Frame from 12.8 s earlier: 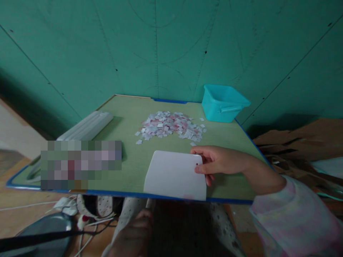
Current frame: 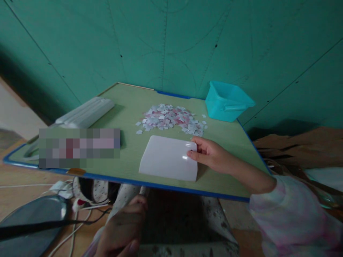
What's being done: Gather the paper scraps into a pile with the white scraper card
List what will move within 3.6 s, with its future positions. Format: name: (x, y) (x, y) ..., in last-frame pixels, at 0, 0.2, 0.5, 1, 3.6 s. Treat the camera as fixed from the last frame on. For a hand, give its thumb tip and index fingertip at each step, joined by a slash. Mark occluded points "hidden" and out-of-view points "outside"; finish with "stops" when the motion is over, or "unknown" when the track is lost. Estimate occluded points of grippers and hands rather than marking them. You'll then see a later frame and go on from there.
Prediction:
white scraper card: (169, 158) (168, 160) (167, 160) (165, 160) (201, 132)
left hand: (130, 244)/(144, 226) (130, 245)/(143, 234) (121, 248)/(135, 237) (127, 245)/(142, 240) (131, 239)/outside
right hand: (182, 156)/(190, 153) (181, 157)/(188, 154) (181, 157)/(188, 153) (179, 158)/(185, 155) (212, 129)/(215, 130)

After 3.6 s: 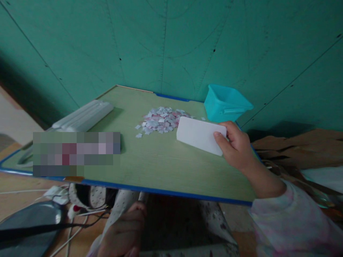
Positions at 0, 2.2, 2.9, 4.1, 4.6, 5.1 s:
white scraper card: (201, 136) (167, 169) (192, 124) (174, 123) (170, 120) (174, 126)
left hand: (132, 249)/outside (123, 250)/outside (119, 249)/(133, 250) unknown
right hand: (212, 132)/(215, 133) (181, 162)/(188, 161) (199, 124)/(206, 122) (183, 122)/(182, 118) (180, 121)/(178, 118) (184, 122)/(184, 119)

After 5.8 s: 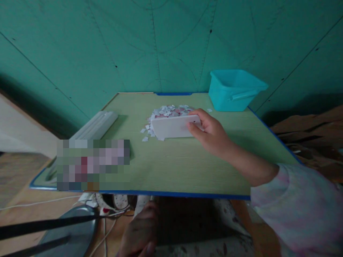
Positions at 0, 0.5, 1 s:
white scraper card: (176, 127) (188, 120) (184, 121)
pile of paper scraps: (170, 113) (159, 121) (159, 121)
left hand: (150, 254)/(158, 256) (154, 240)/(153, 254) (152, 244)/outside
right hand: (184, 124)/(184, 120) (196, 115)/(197, 112) (192, 118)/(193, 114)

